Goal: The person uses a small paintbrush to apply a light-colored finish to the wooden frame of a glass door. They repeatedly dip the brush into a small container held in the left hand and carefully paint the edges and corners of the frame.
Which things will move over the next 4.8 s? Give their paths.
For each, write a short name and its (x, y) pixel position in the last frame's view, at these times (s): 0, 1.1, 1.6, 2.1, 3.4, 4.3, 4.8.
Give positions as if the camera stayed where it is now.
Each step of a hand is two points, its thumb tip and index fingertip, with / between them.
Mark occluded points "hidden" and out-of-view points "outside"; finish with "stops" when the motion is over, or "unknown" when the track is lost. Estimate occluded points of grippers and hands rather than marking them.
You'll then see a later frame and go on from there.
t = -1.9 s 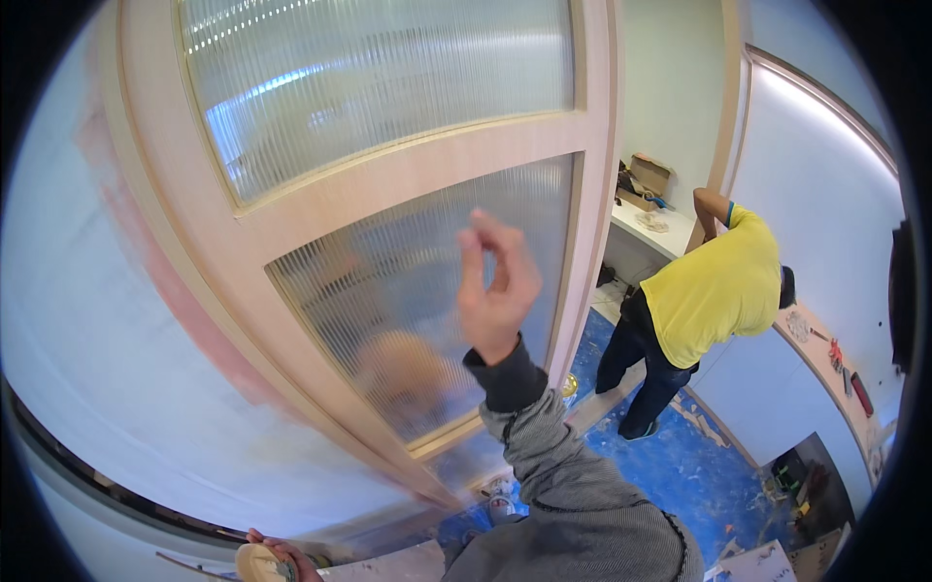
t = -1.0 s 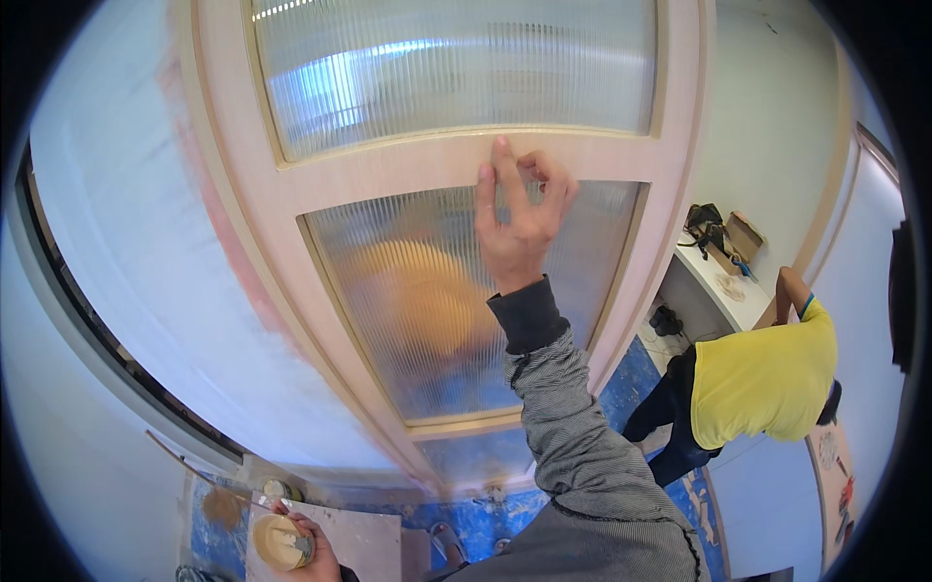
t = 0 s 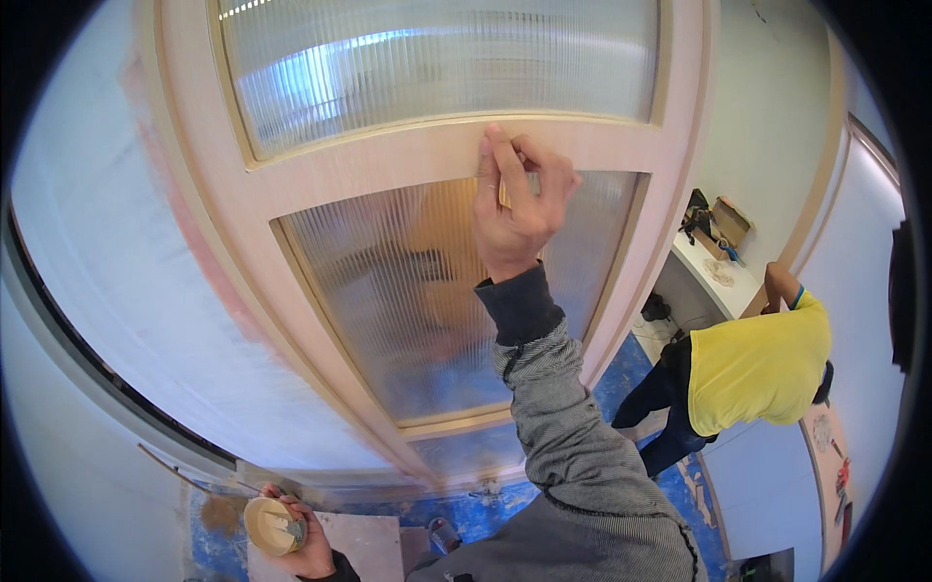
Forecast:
right hand: (484, 150)/(491, 128) (474, 163)/(482, 145) (416, 214)/(410, 210) (507, 159)/(514, 144) (515, 140)/(525, 133) (509, 144)/(514, 132) (506, 145)/(511, 132)

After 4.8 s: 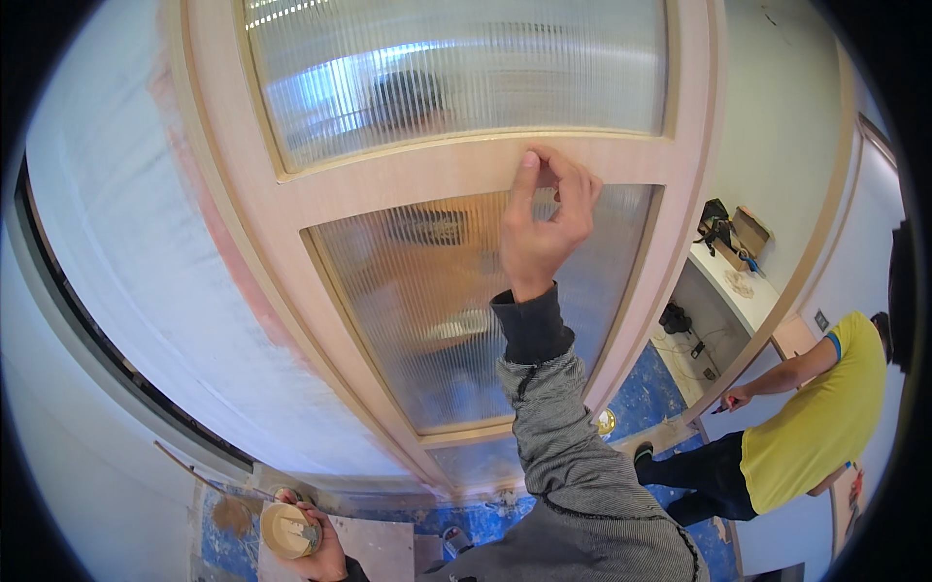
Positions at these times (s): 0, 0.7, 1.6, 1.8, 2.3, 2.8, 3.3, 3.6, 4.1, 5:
small round container of beige finish: (290, 531) (290, 529) (336, 532) (394, 533) (479, 557) (520, 551) (537, 533) (541, 532) (532, 535) (498, 541)
small purple-handled paintbrush: hidden hidden (321, 493) (370, 493) (437, 529) (498, 500) (585, 448) (591, 463) (588, 471) (591, 473)
left hand: (266, 529)/(275, 496) (267, 526)/(276, 492) (306, 535)/(329, 503) (358, 533)/(393, 504) (442, 555)/(470, 533) (490, 544)/(521, 519) (504, 526)/(549, 500) (510, 525)/(553, 504) (500, 526)/(540, 507) (445, 535)/(499, 504)
right hand: (529, 162)/(533, 149) (533, 163)/(540, 151) (502, 449)/(501, 460) (522, 475)/(518, 473) (493, 495)/(493, 495) (496, 509)/(485, 502) (587, 453)/(574, 443) (598, 465)/(583, 461) (587, 477)/(583, 472) (586, 478)/(579, 468)

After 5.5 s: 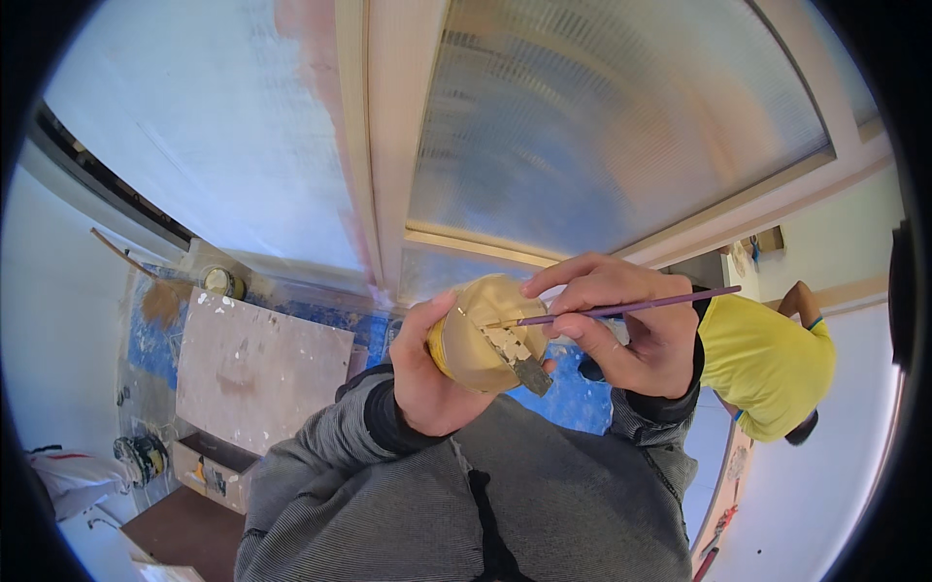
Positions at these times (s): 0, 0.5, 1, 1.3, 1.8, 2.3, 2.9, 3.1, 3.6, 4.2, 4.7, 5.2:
small round container of beige finish: (488, 333) (465, 298) (462, 288) (453, 267) (403, 192) (336, 195) (330, 175) (332, 176) (329, 175) (338, 171) stops
small purple-handled paintbrush: (612, 308) (569, 268) (551, 270) (591, 240) (792, 173) (799, 129) (804, 110) (807, 106) (805, 110) (809, 117) (805, 113) (798, 103)
left hand: (433, 290)/(518, 280) (413, 248)/(508, 246) (410, 236)/(500, 236) (401, 219)/(489, 218) (360, 145)/(443, 151) (341, 178)/(374, 163) (291, 152)/(367, 134) (290, 153)/(371, 136) (289, 150)/(383, 138) (297, 147)/(380, 128) (296, 149)/(376, 131) (298, 147)/(363, 122)
right hand: (554, 323)/(554, 308) (508, 285)/(516, 269) (490, 297)/(496, 271) (556, 259)/(557, 243) (795, 195)/(803, 179) (787, 87)/(808, 83) (788, 78)/(809, 70) (798, 82)/(812, 68) (791, 76)/(813, 71) (801, 88)/(818, 78) (791, 76)/(814, 73) (779, 65)/(804, 62)

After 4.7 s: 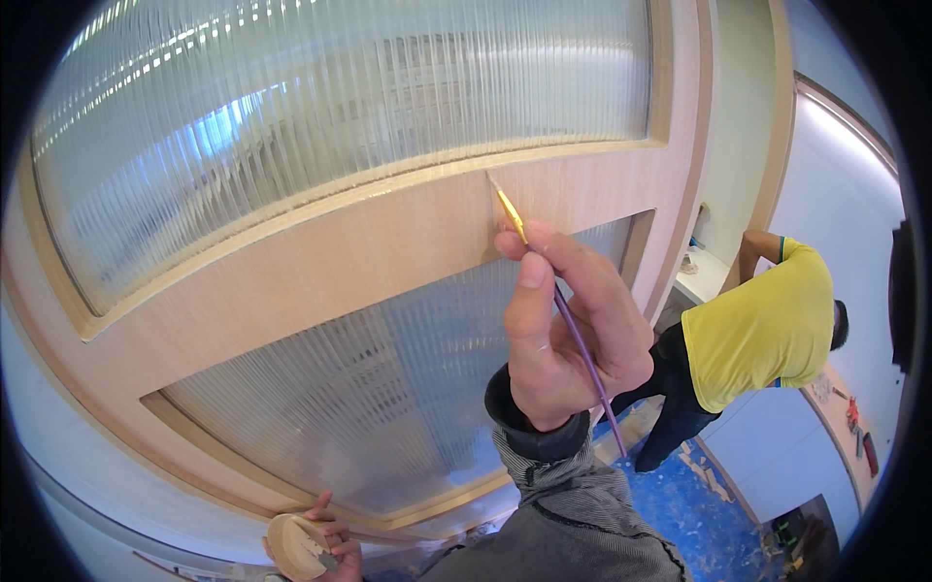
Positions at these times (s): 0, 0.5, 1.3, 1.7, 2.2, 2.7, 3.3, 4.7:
small purple-handled paintbrush: (561, 303) (543, 304) (539, 305) (564, 298) (534, 304) (526, 313) (506, 315) (464, 354)
right hand: (521, 260)/(538, 221) (499, 266)/(514, 231) (500, 260)/(516, 226) (524, 252)/(546, 220) (493, 258)/(509, 227) (482, 261)/(498, 231) (465, 266)/(474, 236) (419, 295)/(422, 275)

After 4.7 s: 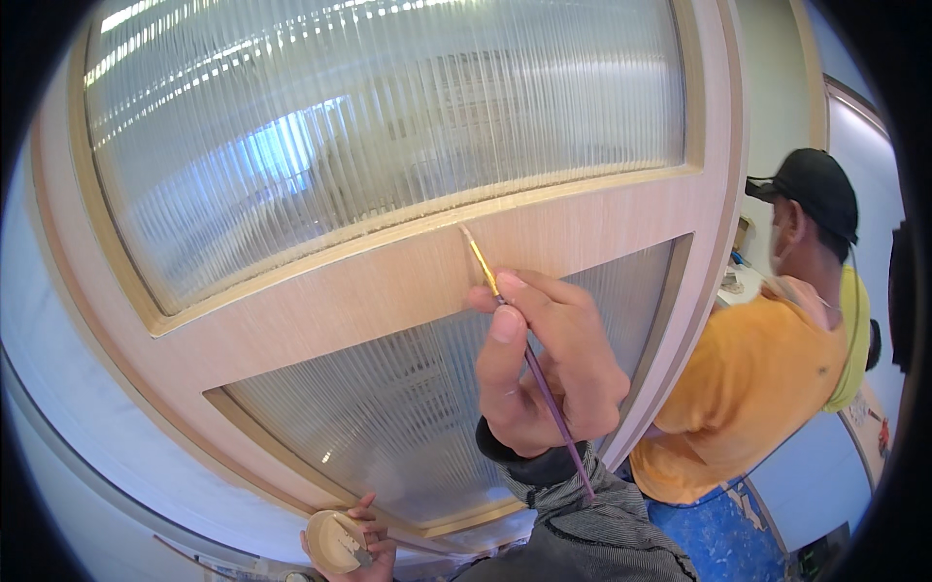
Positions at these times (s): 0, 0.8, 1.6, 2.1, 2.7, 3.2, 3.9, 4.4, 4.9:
small round container of beige finish: (336, 541) (336, 540) (336, 536) (361, 532) outside outside (344, 580) stops
small purple-handled paintbrush: (530, 358) (546, 352) (547, 363) (379, 517) outside (379, 569) (435, 544) (583, 405) (571, 402)
left hand: (301, 536)/(344, 505) (301, 535)/(335, 506) (299, 527)/(360, 490) (312, 535)/(343, 494) outside outside/(346, 566) (291, 575)/(349, 531) (325, 580)/(346, 536) (306, 579)/(335, 541)
right hand: (493, 305)/(498, 288) (509, 297)/(525, 274) (518, 315)/(526, 296) (390, 522)/(364, 514) outside outside (409, 540)/(398, 527) (508, 352)/(530, 322) (495, 350)/(504, 320)

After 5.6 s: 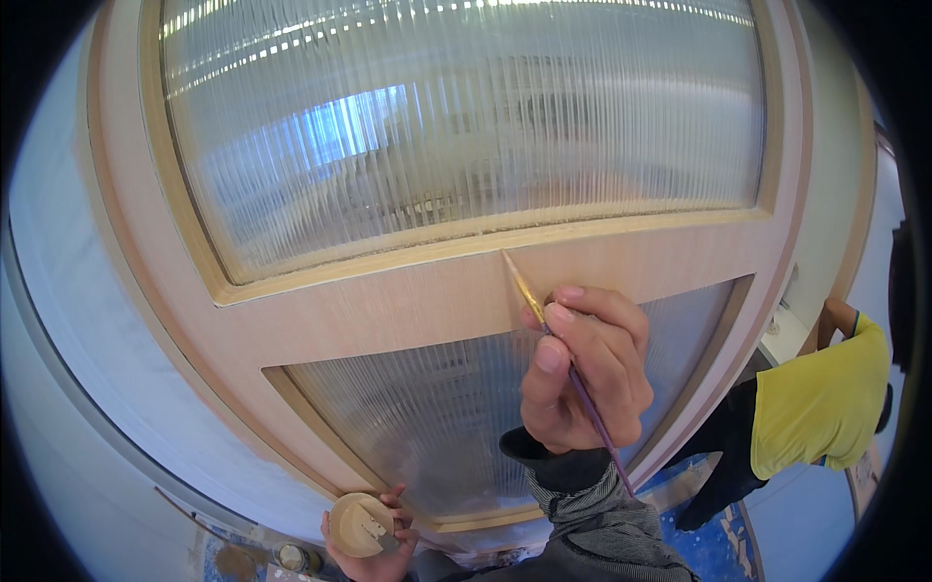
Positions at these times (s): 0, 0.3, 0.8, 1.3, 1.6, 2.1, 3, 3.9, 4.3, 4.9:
small purple-handled paintbrush: (571, 371) (577, 368) (590, 368) (581, 371) (567, 376) (581, 376) (551, 377) (567, 376) (573, 375) (588, 374)
left hand: (325, 517)/(366, 492) (324, 516)/(368, 492) (353, 519)/(380, 495) unknown
right hand: (532, 330)/(545, 310) (539, 327)/(552, 307) (555, 324)/(568, 308) (547, 332)/(555, 314) (533, 335)/(544, 317) (545, 330)/(557, 312) (516, 336)/(525, 319) (532, 331)/(546, 313) (540, 331)/(555, 312) (552, 325)/(568, 307)

